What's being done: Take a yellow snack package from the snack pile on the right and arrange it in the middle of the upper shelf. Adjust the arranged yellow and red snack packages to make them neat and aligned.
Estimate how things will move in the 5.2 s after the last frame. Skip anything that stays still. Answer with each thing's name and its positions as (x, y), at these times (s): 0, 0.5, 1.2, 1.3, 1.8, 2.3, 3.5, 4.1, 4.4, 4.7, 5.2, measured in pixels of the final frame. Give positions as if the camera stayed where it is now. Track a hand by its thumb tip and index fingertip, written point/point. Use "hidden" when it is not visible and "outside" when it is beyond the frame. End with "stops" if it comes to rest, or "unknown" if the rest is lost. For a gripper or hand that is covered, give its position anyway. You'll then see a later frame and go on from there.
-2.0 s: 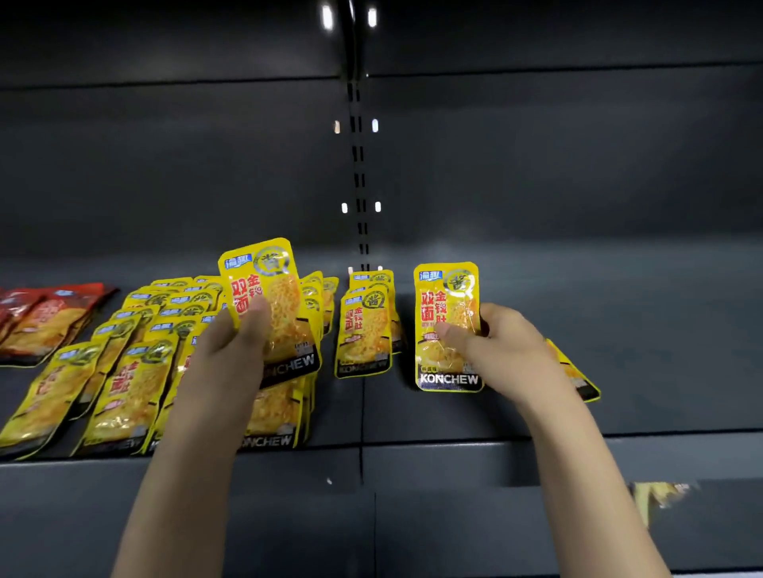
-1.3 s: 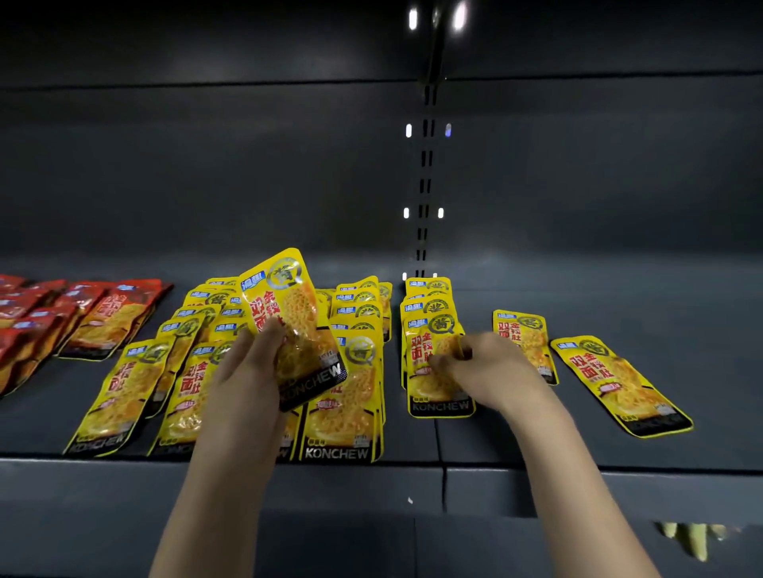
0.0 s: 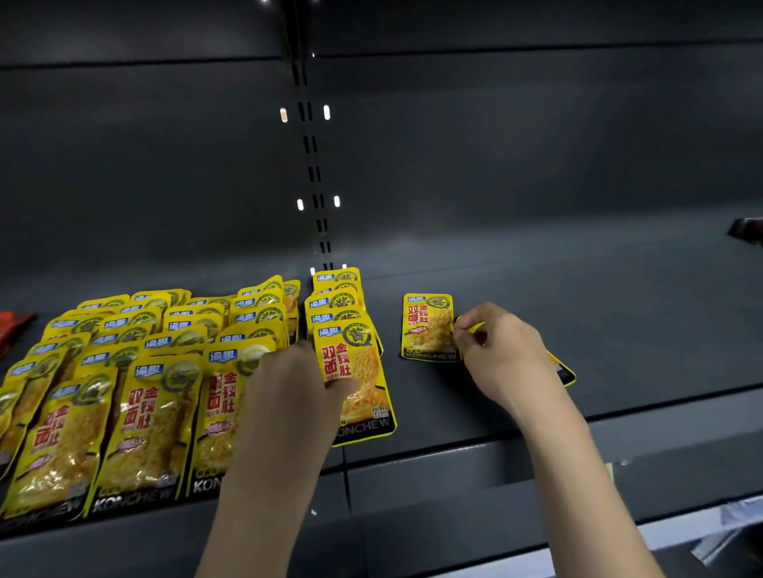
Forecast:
yellow snack packet: (356, 379) (389, 401) (389, 401) (389, 401) (389, 401) (389, 401) hidden hidden hidden hidden hidden
yellow snack packet: (428, 327) (428, 327) (446, 311) (442, 302) (338, 309) (267, 371) (242, 358) (345, 388) (351, 389) (349, 395) (349, 395)
yellow snack packet: (557, 368) (474, 321) (494, 348) (493, 349) (491, 347) (430, 325) (377, 384) hidden hidden hidden hidden
left hand: (361, 362)/(324, 359) (411, 289)/(387, 285) (454, 338)/(423, 295) (453, 334)/(426, 284) (324, 309)/(345, 289) (261, 374)/(216, 345) (238, 356)/(255, 365) (341, 379)/(320, 405) (345, 390)/(322, 414) (298, 306)/(287, 304) (313, 264)/(307, 268)
right hand: (465, 323)/(457, 323) (472, 318)/(465, 318) (522, 335)/(521, 313) (515, 337)/(526, 315) (477, 358)/(512, 317) (459, 304)/(460, 304) (363, 412)/(378, 398) (401, 368)/(411, 388) (401, 364)/(411, 384) (384, 309)/(395, 331) (355, 244)/(358, 252)

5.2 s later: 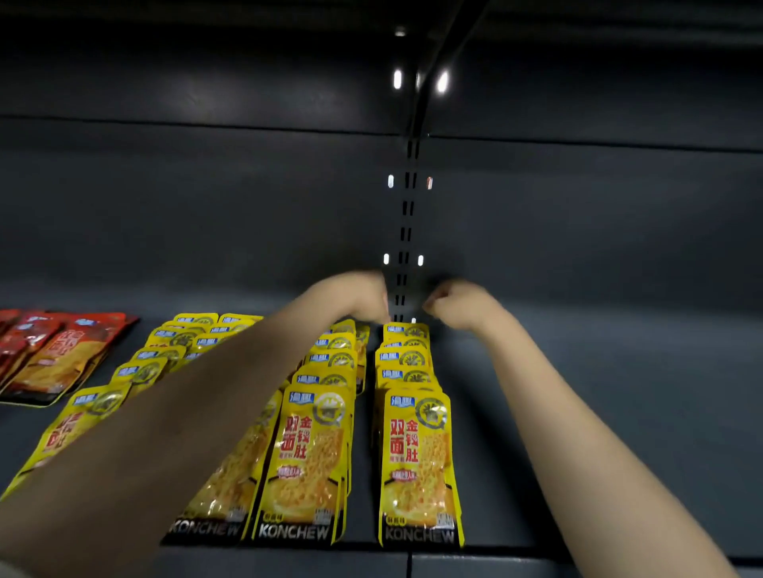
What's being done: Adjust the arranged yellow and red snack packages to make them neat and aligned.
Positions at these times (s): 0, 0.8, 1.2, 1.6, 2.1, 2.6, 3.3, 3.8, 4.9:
left hand: (390, 317)/(382, 319) (375, 327)/(381, 330) (386, 326)/(388, 330) (379, 326)/(376, 327) (382, 346)/(377, 348) (378, 336)/(380, 340) (384, 345)/(381, 344) (392, 370)/(381, 365) (386, 339)/(375, 344)
right hand: (431, 302)/(431, 309) (419, 331)/(422, 330) (421, 332)/(425, 339) (420, 330)/(423, 337) (426, 333)/(429, 330) (430, 335)/(424, 332) (394, 362)/(404, 354) (409, 347)/(417, 339) (422, 347)/(422, 343)

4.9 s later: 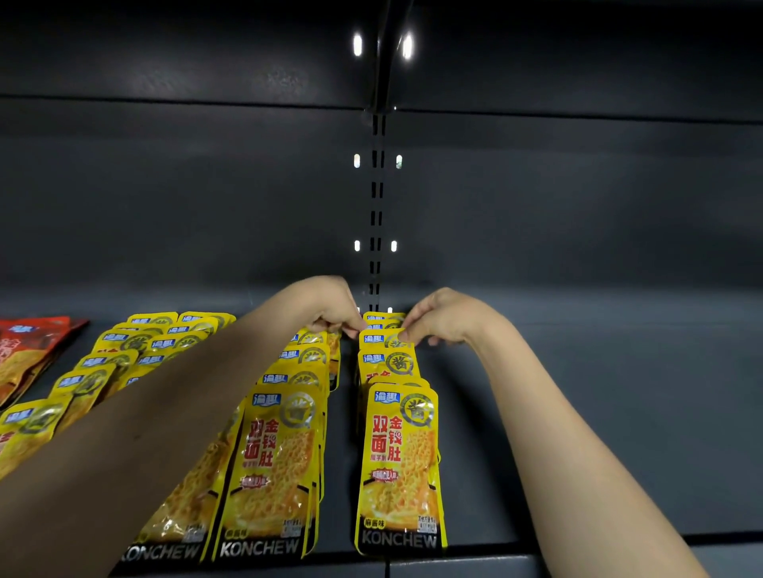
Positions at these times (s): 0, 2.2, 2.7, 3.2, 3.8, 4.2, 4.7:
left hand: (362, 330)/(351, 336) (348, 372)/(348, 360) (341, 369)/(337, 354) (352, 385)/(332, 364) (334, 371)/(331, 366) (343, 369)/(338, 361) (345, 366)/(341, 359)
right hand: (398, 338)/(398, 333) (402, 348)/(411, 362) (432, 353)/(429, 353) (422, 372)/(432, 366) (435, 356)/(432, 363) (432, 354)/(429, 352) (433, 358)/(430, 363)

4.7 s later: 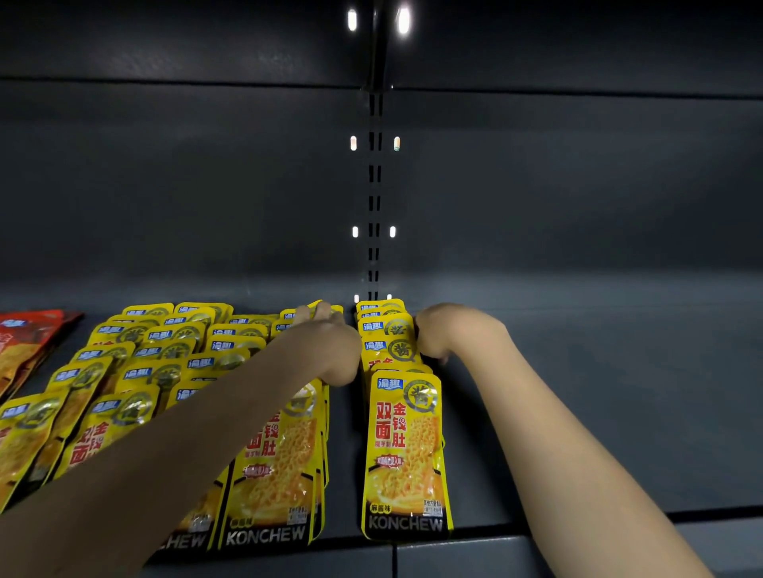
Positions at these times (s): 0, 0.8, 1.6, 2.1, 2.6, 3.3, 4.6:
left hand: (346, 354)/(341, 347) (335, 339)/(342, 334) (360, 333)/(351, 343) (370, 331)/(365, 334) (366, 333)/(363, 338) (369, 347)/(365, 351) (371, 360)/(372, 371)
right hand: (434, 344)/(431, 349) (434, 350)/(439, 359) (415, 377)/(436, 387) (408, 350)/(420, 352) (412, 345)/(428, 352) (404, 379)/(423, 381) (414, 382)/(422, 387)

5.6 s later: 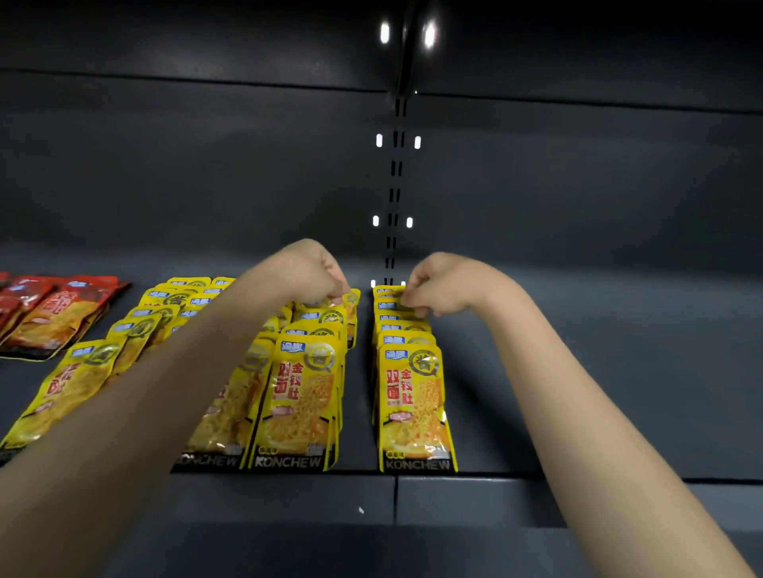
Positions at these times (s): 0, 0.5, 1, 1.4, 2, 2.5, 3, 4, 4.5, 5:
stack of yellow snack packets: (323, 315) (323, 315) (318, 304) (321, 304) (321, 301) (333, 305) (332, 306) (338, 309) stops
left hand: (347, 288)/(346, 297) (294, 261)/(297, 263) (315, 285)/(314, 288) (317, 292)/(322, 294) (316, 287)/(318, 290) (322, 290)/(326, 293) (329, 290)/(325, 289) (327, 298)/(321, 305) stops
right hand: (400, 299)/(406, 311) (363, 275)/(366, 290) (366, 282)/(358, 298) (364, 292)/(363, 292) (349, 283)/(366, 287) (372, 275)/(371, 275) (347, 290)/(351, 285) (363, 292)/(369, 293) stops

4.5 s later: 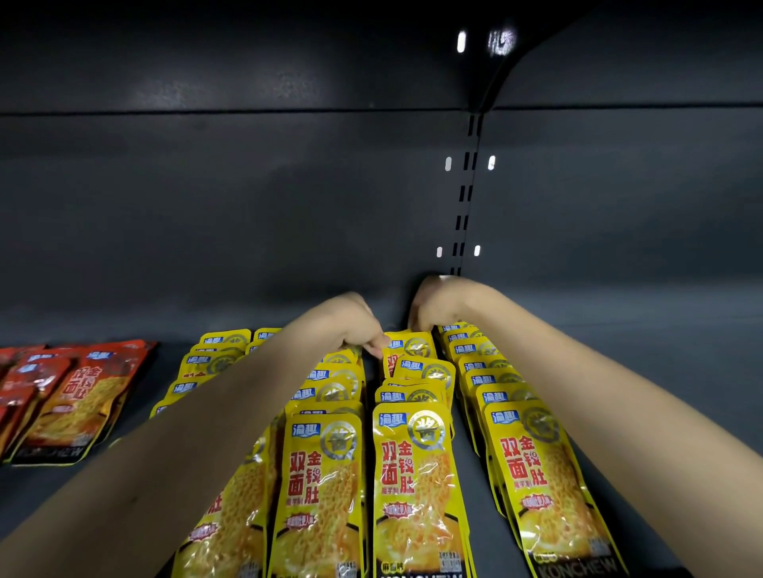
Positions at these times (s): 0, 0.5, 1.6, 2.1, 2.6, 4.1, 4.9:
left hand: (387, 340)/(379, 346) (383, 343)/(377, 349) (389, 367)/(387, 373) (393, 371)/(392, 378) (379, 334)/(382, 339) (404, 391)/(392, 394) (394, 384)/(393, 390)
right hand: (423, 324)/(425, 333) (418, 326)/(422, 325) (411, 351)/(405, 341) (414, 358)/(403, 350) (416, 357)/(405, 349) (425, 378)/(429, 367) (427, 374)/(427, 367)

